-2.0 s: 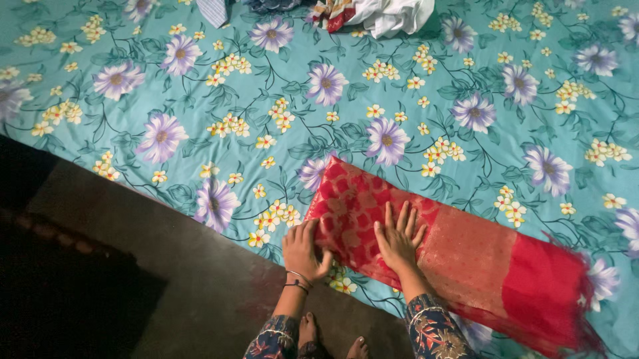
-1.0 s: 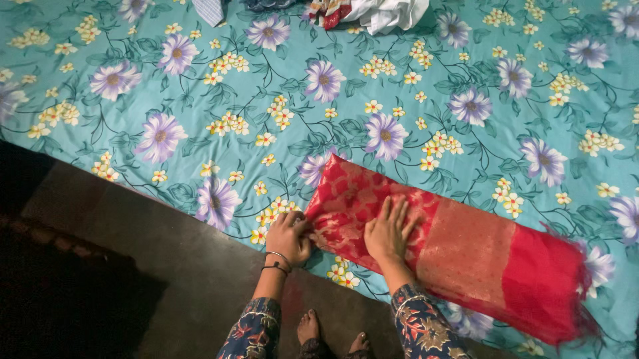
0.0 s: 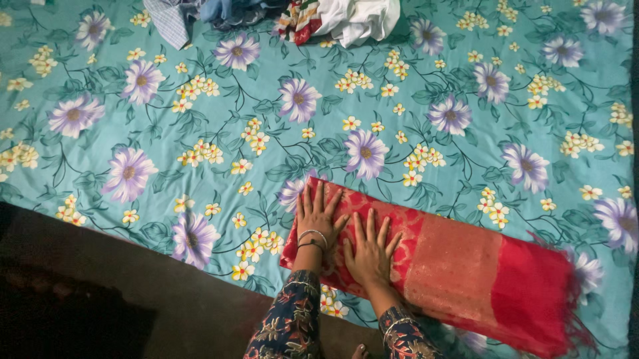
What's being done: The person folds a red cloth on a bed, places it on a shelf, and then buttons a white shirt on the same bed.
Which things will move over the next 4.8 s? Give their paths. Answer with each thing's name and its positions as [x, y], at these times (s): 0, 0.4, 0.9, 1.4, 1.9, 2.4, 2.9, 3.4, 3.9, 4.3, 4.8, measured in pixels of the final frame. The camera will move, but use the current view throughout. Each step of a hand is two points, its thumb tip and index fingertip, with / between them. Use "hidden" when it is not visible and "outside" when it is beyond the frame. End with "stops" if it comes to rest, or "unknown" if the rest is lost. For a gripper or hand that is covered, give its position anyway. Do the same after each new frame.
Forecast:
red cloth with gold pattern: [429, 264] [429, 264] [429, 264] [429, 264] [425, 272] [499, 285] [499, 280] [495, 285] [471, 279] [471, 279] [499, 283]
left hand: [348, 217]/[338, 189] [349, 218]/[339, 190] [349, 219]/[338, 191] [326, 232]/[314, 206] [314, 244]/[310, 231] [465, 296]/[461, 233] [583, 331]/[571, 276] [397, 263]/[404, 220] [381, 240]/[377, 217] [522, 293]/[512, 259] [542, 276]/[529, 250]
right hand: [347, 241]/[358, 211] [358, 221]/[376, 197] [351, 261]/[385, 230] [344, 271]/[380, 230] [368, 261]/[386, 233] [479, 274]/[472, 243] [583, 299]/[553, 269] [419, 269]/[413, 248] [390, 274]/[401, 247] [513, 285]/[548, 275] [563, 295]/[571, 290]

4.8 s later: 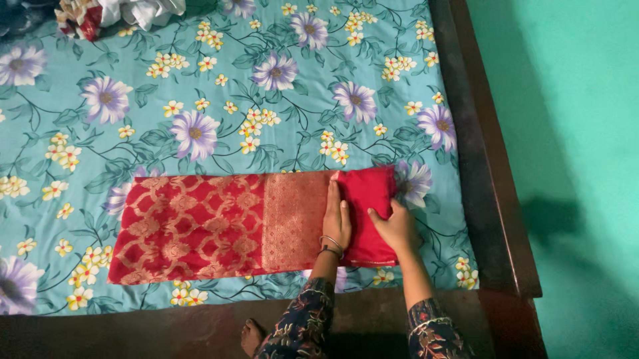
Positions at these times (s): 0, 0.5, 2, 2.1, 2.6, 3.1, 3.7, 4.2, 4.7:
red cloth with gold pattern: [262, 224] [241, 225] [228, 220] [228, 221] [218, 220] [171, 214] [188, 214] [181, 212] [182, 217]
left hand: [342, 200]/[333, 180] [300, 207]/[318, 190] [288, 191]/[279, 171] [288, 193]/[278, 171] [266, 194]/[242, 178] [164, 201]/[180, 182] [154, 215]/[161, 212] [139, 188]/[135, 202] [159, 192]/[148, 169]
right hand: [368, 209]/[380, 203] [348, 186]/[355, 176] [320, 206]/[318, 201] [319, 203]/[334, 190] [277, 204]/[273, 194] [156, 200]/[164, 157] [170, 209]/[194, 172] [161, 214]/[176, 175] [173, 200]/[187, 167]

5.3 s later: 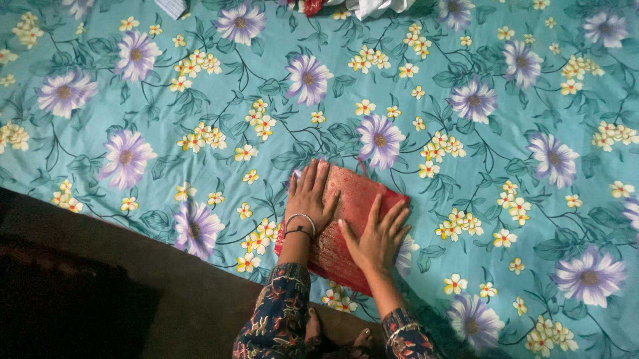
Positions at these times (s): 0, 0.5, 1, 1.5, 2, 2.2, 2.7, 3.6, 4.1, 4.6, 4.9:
red cloth with gold pattern: [342, 225] [342, 225] [346, 224] [370, 237] [455, 282] [493, 312] outside outside outside outside outside
left hand: [338, 192]/[323, 162] [327, 195]/[307, 176] [329, 202]/[302, 204] [336, 216]/[316, 211] [407, 256]/[375, 251] [445, 292]/[404, 280] outside/[437, 351] outside outside outside outside
right hand: [344, 220]/[383, 193] [348, 231]/[384, 206] [353, 230]/[383, 203] [401, 233]/[410, 217] [506, 276]/[517, 252] [549, 303]/[563, 278] outside/[596, 350] outside outside outside outside

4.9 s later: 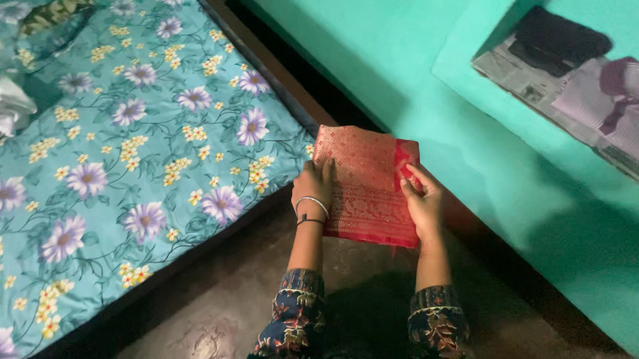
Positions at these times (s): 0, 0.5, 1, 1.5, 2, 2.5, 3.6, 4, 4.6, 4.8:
red cloth with gold pattern: [367, 186] [428, 193] [535, 222] outside outside outside outside outside outside outside
left hand: [333, 161]/[316, 170] [396, 162]/[378, 166] [484, 178]/[459, 182] [611, 212]/[569, 214] outside outside outside outside outside outside
right hand: [402, 180]/[408, 166] [464, 198]/[474, 186] [560, 228]/[575, 215] outside outside outside outside outside outside outside

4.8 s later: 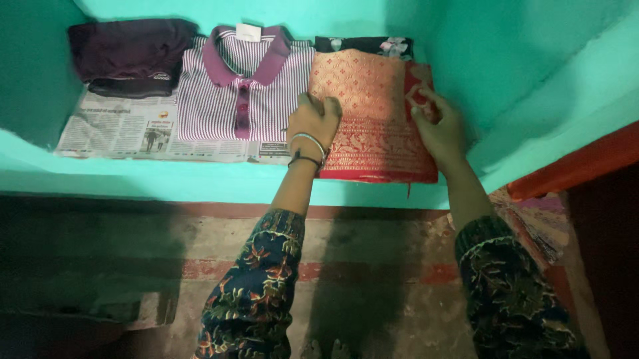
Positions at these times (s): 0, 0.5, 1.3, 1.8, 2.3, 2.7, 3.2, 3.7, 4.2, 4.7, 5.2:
red cloth with gold pattern: [371, 117] [379, 68] [376, 61] [369, 64] stops
left hand: [332, 98]/[314, 107] [342, 82]/[338, 59] [345, 84]/[338, 61] [373, 96]/[361, 68] [374, 97]/[361, 71] [366, 101]/[349, 81] [352, 144]/[339, 114] [323, 168]/[302, 139] [244, 203]/[209, 176] [101, 289]/[33, 273] outside
right hand: [413, 111]/[420, 92] [419, 86]/[428, 66] [415, 89]/[415, 73] [376, 101]/[391, 73] [378, 114]/[399, 91] [379, 126]/[394, 99] [356, 138]/[369, 114] [323, 164]/[339, 134] [255, 196]/[268, 163] [103, 276]/[110, 231] outside

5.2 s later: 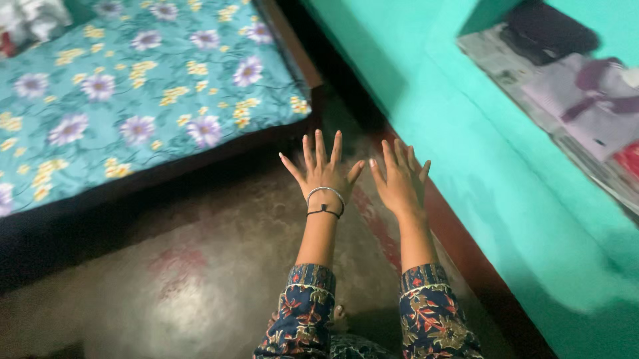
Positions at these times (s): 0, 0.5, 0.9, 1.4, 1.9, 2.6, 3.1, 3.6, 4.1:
left hand: [362, 164]/[338, 132] [247, 156]/[219, 131] [171, 163]/[142, 142] [110, 170]/[76, 155] [17, 159]/outside outside outside outside outside
right hand: [372, 162]/[387, 140] [255, 151]/[266, 126] [176, 153]/[185, 128] [119, 159]/[127, 135] [20, 148]/[28, 123] outside outside outside outside

